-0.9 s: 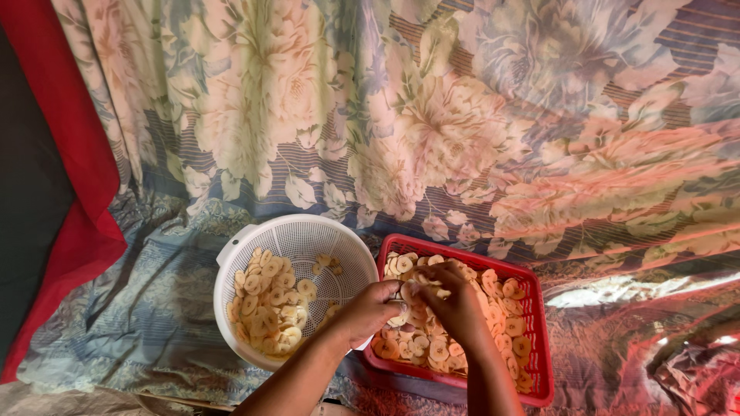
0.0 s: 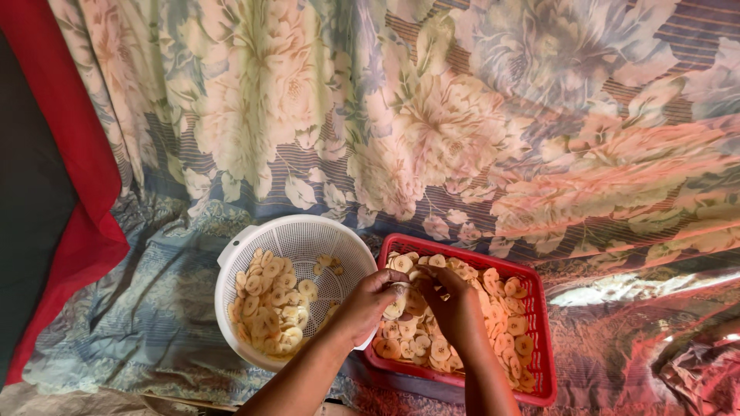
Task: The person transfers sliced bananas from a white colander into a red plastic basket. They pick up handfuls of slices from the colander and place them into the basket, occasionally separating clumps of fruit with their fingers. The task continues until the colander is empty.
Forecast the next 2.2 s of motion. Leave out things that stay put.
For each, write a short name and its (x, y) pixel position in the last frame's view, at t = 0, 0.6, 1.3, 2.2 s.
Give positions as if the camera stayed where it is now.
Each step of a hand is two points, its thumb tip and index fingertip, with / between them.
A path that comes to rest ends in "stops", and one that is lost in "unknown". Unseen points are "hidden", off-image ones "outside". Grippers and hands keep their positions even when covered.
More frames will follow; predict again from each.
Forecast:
handful of banana slices: (405, 296) (416, 277) (425, 274) (416, 279)
left hand: (403, 289)/(411, 285) (412, 279)/(413, 281) (422, 279)/(422, 278) (412, 279)/(427, 255)
right hand: (422, 284)/(422, 268) (432, 279)/(428, 267) (441, 277)/(436, 258) (432, 289)/(430, 268)

